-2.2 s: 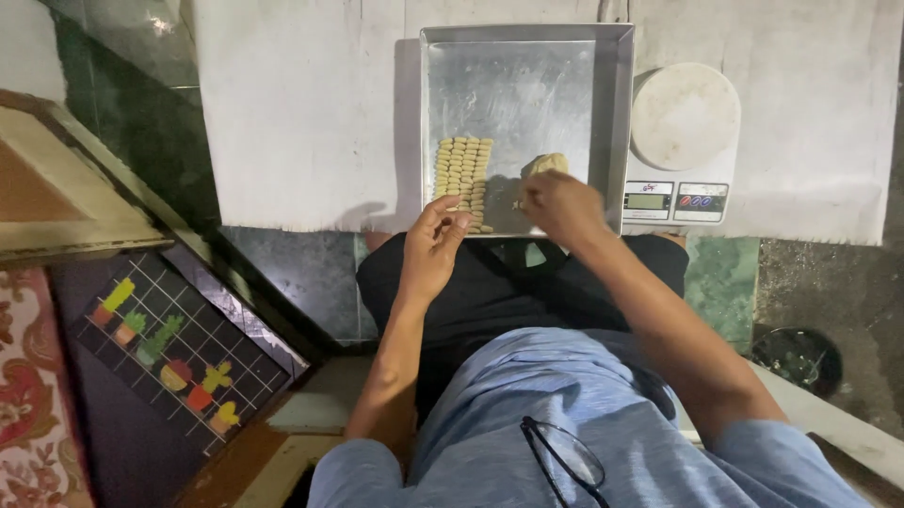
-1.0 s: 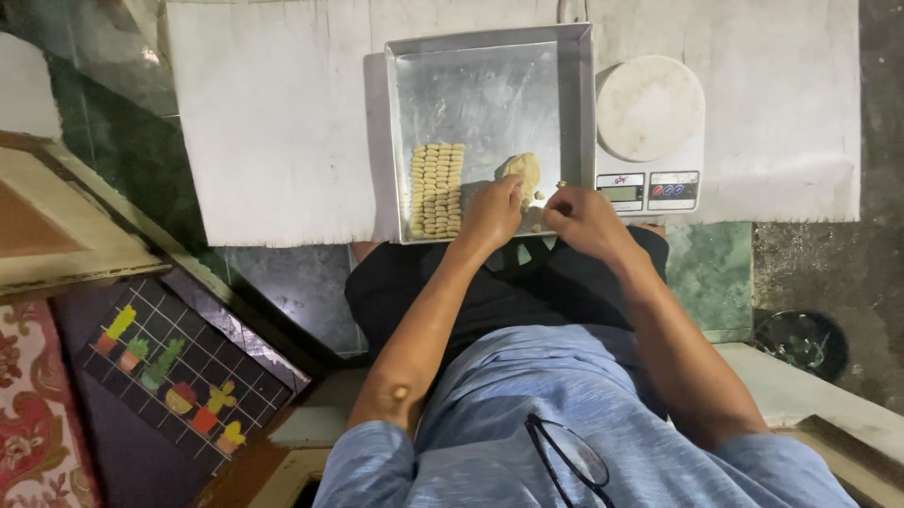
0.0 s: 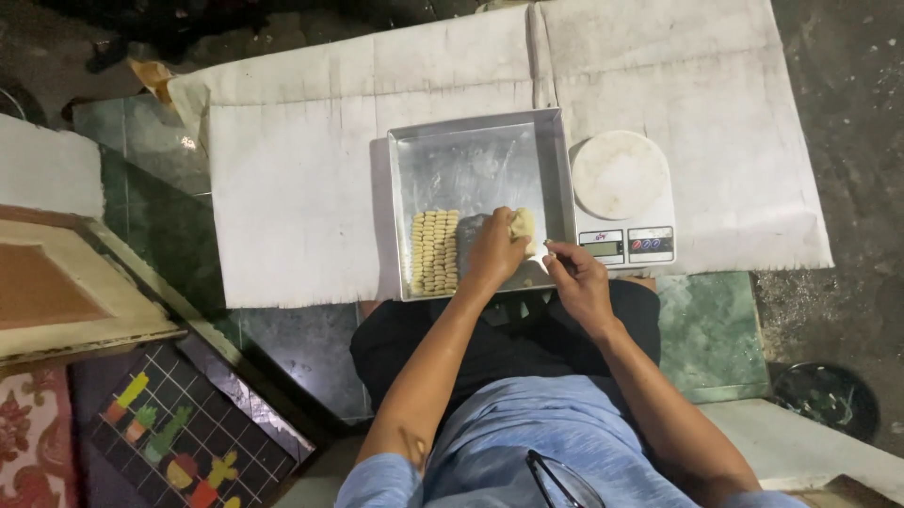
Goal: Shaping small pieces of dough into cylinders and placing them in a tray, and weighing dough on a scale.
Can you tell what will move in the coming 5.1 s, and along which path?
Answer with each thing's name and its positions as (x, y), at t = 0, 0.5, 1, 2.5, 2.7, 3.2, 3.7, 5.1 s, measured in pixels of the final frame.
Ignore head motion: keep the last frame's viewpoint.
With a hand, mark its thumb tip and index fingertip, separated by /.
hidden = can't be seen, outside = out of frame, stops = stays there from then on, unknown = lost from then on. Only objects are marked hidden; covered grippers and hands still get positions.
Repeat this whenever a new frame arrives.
left hand: (527, 239)/(511, 219) (502, 266)/(492, 251) (508, 271)/(499, 256) (496, 262)/(489, 247) (496, 267)/(491, 249) (500, 269)/(496, 249) (506, 273)/(505, 255) (503, 272)/(502, 254)
right hand: (546, 261)/(549, 253) (551, 252)/(540, 260) (556, 250)/(560, 250) (581, 224)/(578, 216) (573, 238)/(567, 241) (547, 255)/(549, 256) (534, 263)/(534, 261) (541, 263)/(539, 253)

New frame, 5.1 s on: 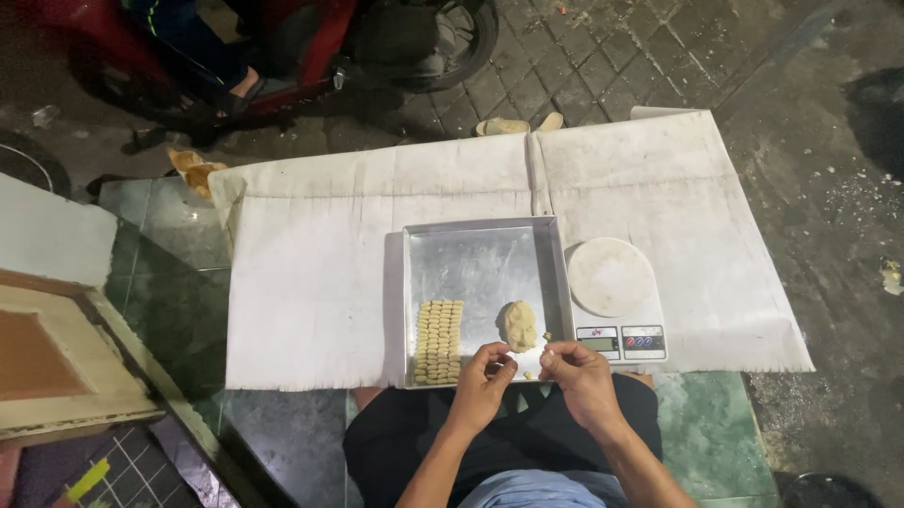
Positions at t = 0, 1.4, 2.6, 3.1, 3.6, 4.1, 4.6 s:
left hand: (513, 368)/(511, 352) (521, 343)/(520, 310) (540, 375)/(547, 302) (549, 388)/(540, 318) (546, 379)/(531, 306) (558, 397)/(545, 315) (540, 407)/(531, 330)
right hand: (548, 361)/(546, 352) (527, 344)/(526, 306) (569, 341)/(536, 317) (578, 320)/(545, 283) (560, 344)/(523, 315) (528, 363)/(506, 338) (551, 357)/(486, 377)

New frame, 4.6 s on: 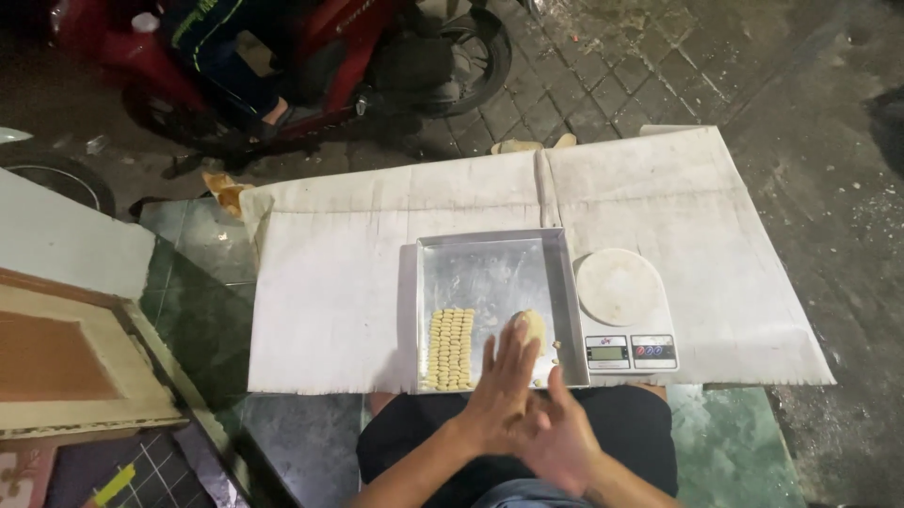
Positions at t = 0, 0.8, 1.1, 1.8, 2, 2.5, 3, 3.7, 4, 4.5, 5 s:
small dough piece: hidden hidden hidden hidden hidden hidden hidden (527, 377) (530, 390) (527, 393) (526, 396)
left hand: (547, 416)/(537, 340) (548, 425)/(532, 341) (567, 421)/(549, 332) (540, 399)/(524, 326) (532, 384)/(516, 326) (525, 403)/(524, 329) (481, 356)/(509, 317) (518, 367)/(529, 363) (526, 382)/(530, 387) (538, 400)/(524, 374) (529, 403)/(522, 373)
right hand: (559, 368)/(496, 390) (552, 386)/(491, 397) (547, 371)/(508, 351) (572, 357)/(550, 319) (560, 386)/(538, 354) (573, 333)/(567, 299) (524, 350)/(542, 310) (525, 379)/(523, 369) (521, 401)/(521, 371) (527, 401)/(519, 383) (525, 405)/(521, 389)

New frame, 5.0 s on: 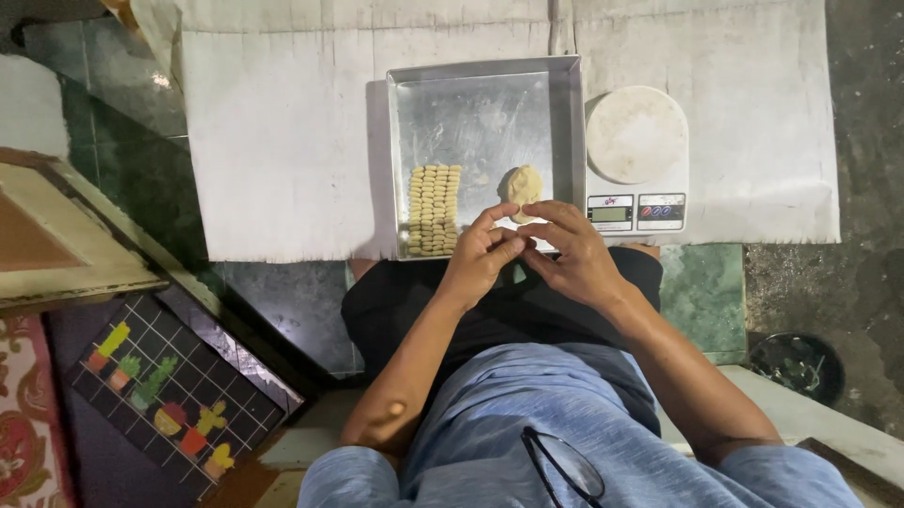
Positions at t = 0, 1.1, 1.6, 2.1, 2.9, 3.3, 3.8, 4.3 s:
small dough piece: (521, 237) (506, 255) (486, 237) (469, 243) hidden hidden hidden hidden
left hand: (524, 243)/(519, 208) (501, 262)/(510, 235) (425, 227)/(421, 207) (425, 233)/(420, 214) (540, 202)/(541, 187) (537, 197)/(543, 187) (536, 195)/(541, 181) (537, 221)/(540, 215)
right hand: (520, 248)/(518, 233) (518, 263)/(510, 256) (490, 242)/(487, 237) (472, 246)/(473, 245) (540, 221)/(549, 220) (545, 222)/(550, 220) (546, 224)/(553, 219) (538, 232)/(546, 224)

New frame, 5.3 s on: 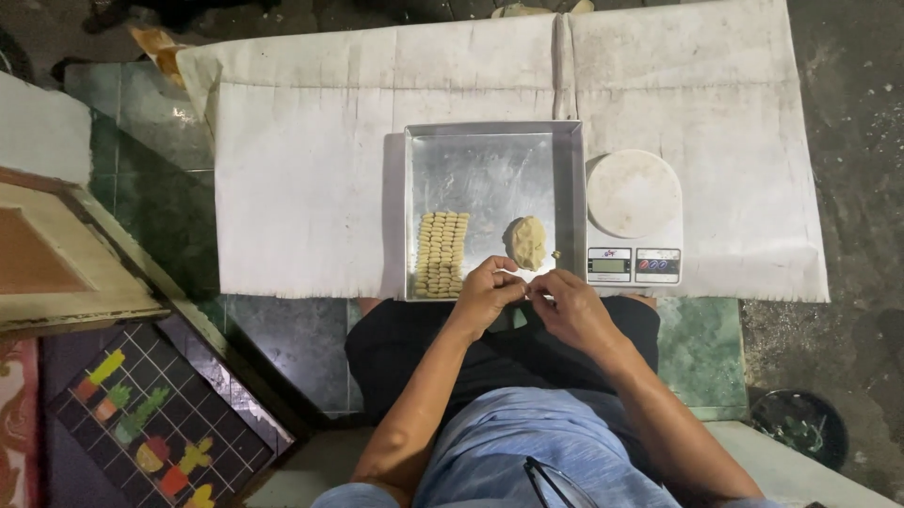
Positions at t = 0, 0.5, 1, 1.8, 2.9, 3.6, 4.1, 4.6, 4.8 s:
small dough piece: (527, 288) (522, 279) (517, 270) (628, 204) (542, 239) (519, 235) hidden hidden hidden
left hand: (526, 290)/(518, 270) (508, 262)/(506, 265) (507, 265)/(508, 249) (507, 258)/(507, 242) (496, 241)/(495, 227) (510, 247)/(508, 224) (497, 237)/(495, 195) (568, 290)/(556, 212) (563, 250)/(550, 182)
right hand: (532, 295)/(531, 291) (532, 267)/(528, 262) (525, 281)/(518, 267) (629, 207)/(633, 196) (544, 236)/(541, 234) (533, 241)/(547, 199) (537, 224)/(522, 199) (601, 203)/(564, 171) (558, 247)/(518, 230)

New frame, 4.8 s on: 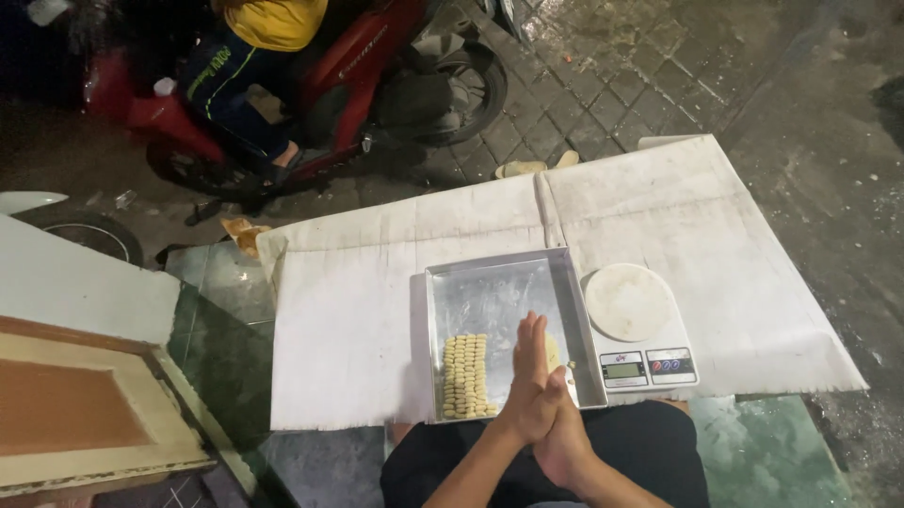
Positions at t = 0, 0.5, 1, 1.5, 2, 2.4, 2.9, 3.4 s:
left hand: (559, 372)/(541, 319) (555, 399)/(531, 341) (578, 420)/(554, 343) (579, 416)/(552, 337) (567, 441)/(547, 350) (563, 444)/(543, 354) (545, 440)/(533, 351) (511, 402)/(514, 348)
right hand: (561, 374)/(529, 366) (575, 363)/(525, 353) (582, 341)/(536, 332) (567, 371)/(521, 358) (580, 381)/(510, 399) (575, 386)/(507, 394) (577, 374)/(556, 336) (571, 369)/(565, 331)

